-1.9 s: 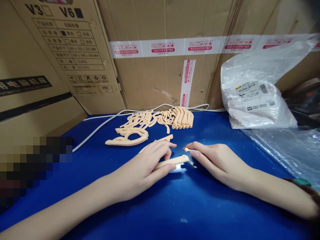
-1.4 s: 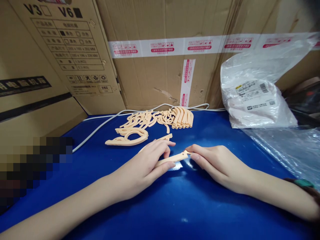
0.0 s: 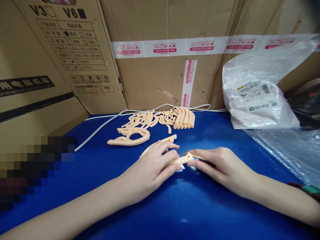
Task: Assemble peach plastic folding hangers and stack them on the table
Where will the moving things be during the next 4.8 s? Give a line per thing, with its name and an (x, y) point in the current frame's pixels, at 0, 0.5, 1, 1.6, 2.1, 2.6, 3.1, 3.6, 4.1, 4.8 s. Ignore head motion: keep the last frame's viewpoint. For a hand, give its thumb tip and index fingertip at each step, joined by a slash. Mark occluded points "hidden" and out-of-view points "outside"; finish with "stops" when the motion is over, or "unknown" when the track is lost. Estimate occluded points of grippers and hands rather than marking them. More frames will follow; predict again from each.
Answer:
small peach plastic hanger clip: (196, 157) (196, 156) (196, 157) (198, 155) (197, 156) (198, 155) (198, 156) (197, 159) (198, 162) (201, 167)
left hand: (180, 166)/(181, 168) (181, 167)/(183, 166) (181, 166)/(181, 167) (180, 166)/(182, 165) (180, 165)/(180, 165) (179, 164)/(181, 167) (178, 164)/(179, 169) (180, 166)/(180, 169) (180, 167)/(181, 172) (180, 172)/(179, 175)
right hand: (190, 162)/(187, 166) (188, 161)/(187, 165) (191, 162)/(183, 163) (189, 161)/(188, 170) (189, 160)/(187, 169) (190, 160)/(189, 171) (190, 160)/(189, 170) (195, 163)/(188, 162) (196, 165)/(186, 156) (194, 170)/(190, 162)

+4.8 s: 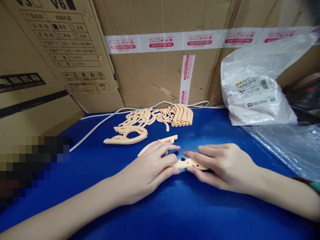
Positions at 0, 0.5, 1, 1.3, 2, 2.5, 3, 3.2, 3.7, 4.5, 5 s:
peach plastic folding hanger: (162, 157) (162, 157) (162, 157) (161, 158) (162, 159) (164, 166) (163, 167) (162, 166) (164, 160) (163, 165) (164, 165)
small peach plastic hanger clip: (199, 165) (200, 165) (200, 166) (200, 167) (201, 169) (211, 187) (207, 189) (203, 184) (192, 152) (183, 168) (175, 176)
left hand: (177, 170)/(176, 173) (177, 170)/(175, 174) (177, 169)/(174, 174) (178, 172)/(172, 177) (178, 173)/(175, 176) (167, 158)/(174, 157) (165, 154)/(170, 143) (163, 154)/(171, 143) (162, 156)/(171, 144) (166, 152)/(171, 142) (169, 154)/(172, 142)
right hand: (192, 168)/(188, 160) (193, 166)/(204, 169) (191, 166)/(204, 168) (191, 168)/(204, 170) (192, 171)/(205, 174) (198, 194)/(213, 189) (198, 219)/(201, 188) (196, 209)/(188, 181) (187, 179)/(191, 153) (190, 193)/(184, 177) (193, 198)/(177, 187)

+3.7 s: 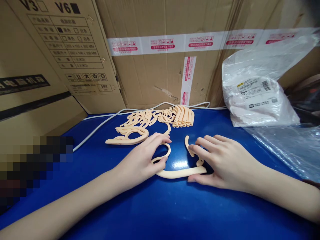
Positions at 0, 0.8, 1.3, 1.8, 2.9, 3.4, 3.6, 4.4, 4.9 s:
peach plastic folding hanger: (165, 161) (164, 165) (165, 166) (166, 165) (175, 170) (181, 167) (180, 167) (169, 148) (134, 123)
small peach plastic hanger clip: (193, 153) (184, 169) (176, 177) hidden (180, 170) (173, 168) (172, 169) (163, 154) hidden
left hand: (164, 157)/(173, 145) (168, 153)/(173, 142) (170, 155)/(173, 143) (170, 156)/(176, 144) (164, 154)/(178, 146) (171, 179)/(180, 142) (176, 185)/(179, 142) (166, 162)/(173, 130) (134, 132)/(134, 106)
right hand: (188, 180)/(192, 154) (192, 195)/(185, 178) (194, 200)/(178, 188) (197, 188)/(172, 181) (192, 163)/(183, 153) (190, 196)/(172, 155) (190, 191)/(171, 155) (191, 154)/(187, 141) (188, 171)/(181, 153)

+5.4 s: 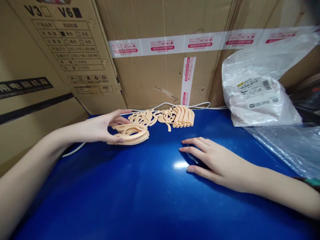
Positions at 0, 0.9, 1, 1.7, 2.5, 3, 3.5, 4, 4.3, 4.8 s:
left hand: (129, 138)/(133, 114) (128, 141)/(136, 114) (128, 140)/(137, 115) (130, 140)/(137, 115) (130, 140)/(136, 117) (128, 141)/(136, 117) (129, 140)/(134, 116) (127, 139)/(133, 116) (139, 138)/(142, 115) (169, 167)/(174, 147)

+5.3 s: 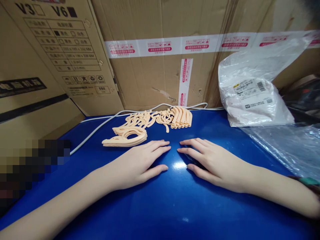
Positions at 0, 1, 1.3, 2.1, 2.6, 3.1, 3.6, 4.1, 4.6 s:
peach plastic hanger hook: hidden hidden hidden (179, 161) (185, 168) (184, 161) (178, 149) (180, 153) (181, 155)
left hand: (167, 168)/(172, 149) (170, 121)/(167, 121) (169, 120)/(166, 120) (179, 168)/(176, 172) (184, 178)/(181, 180) (180, 172)/(177, 173) (168, 149)/(166, 155) (171, 152)/(169, 157) (172, 154)/(171, 158)
right hand: (189, 166)/(178, 153) (190, 167)/(180, 152) (190, 167)/(180, 152) (190, 165)/(179, 145) (190, 158)/(179, 150) (192, 152)/(190, 152) (199, 139)/(190, 132) (185, 109)/(189, 110) (182, 111)/(187, 111)

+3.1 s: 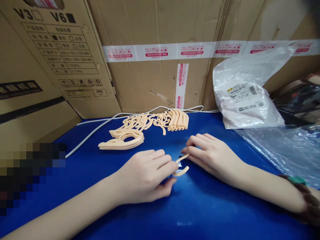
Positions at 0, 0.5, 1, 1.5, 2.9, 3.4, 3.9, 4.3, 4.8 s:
peach plastic hanger hook: (179, 163) (172, 152) (175, 156) (175, 158) (175, 164) stops
left hand: (174, 175)/(172, 175) (163, 152)/(161, 158) (166, 155)/(164, 160) (167, 156)/(166, 161) (167, 160)/(167, 162) stops
right hand: (187, 155)/(185, 154) (193, 142)/(185, 135) (181, 112)/(185, 113) (179, 114)/(183, 114) (170, 111)/(168, 113) (170, 111)/(170, 113) (179, 111)/(185, 111) (170, 110)/(184, 106) (169, 115)/(181, 114)

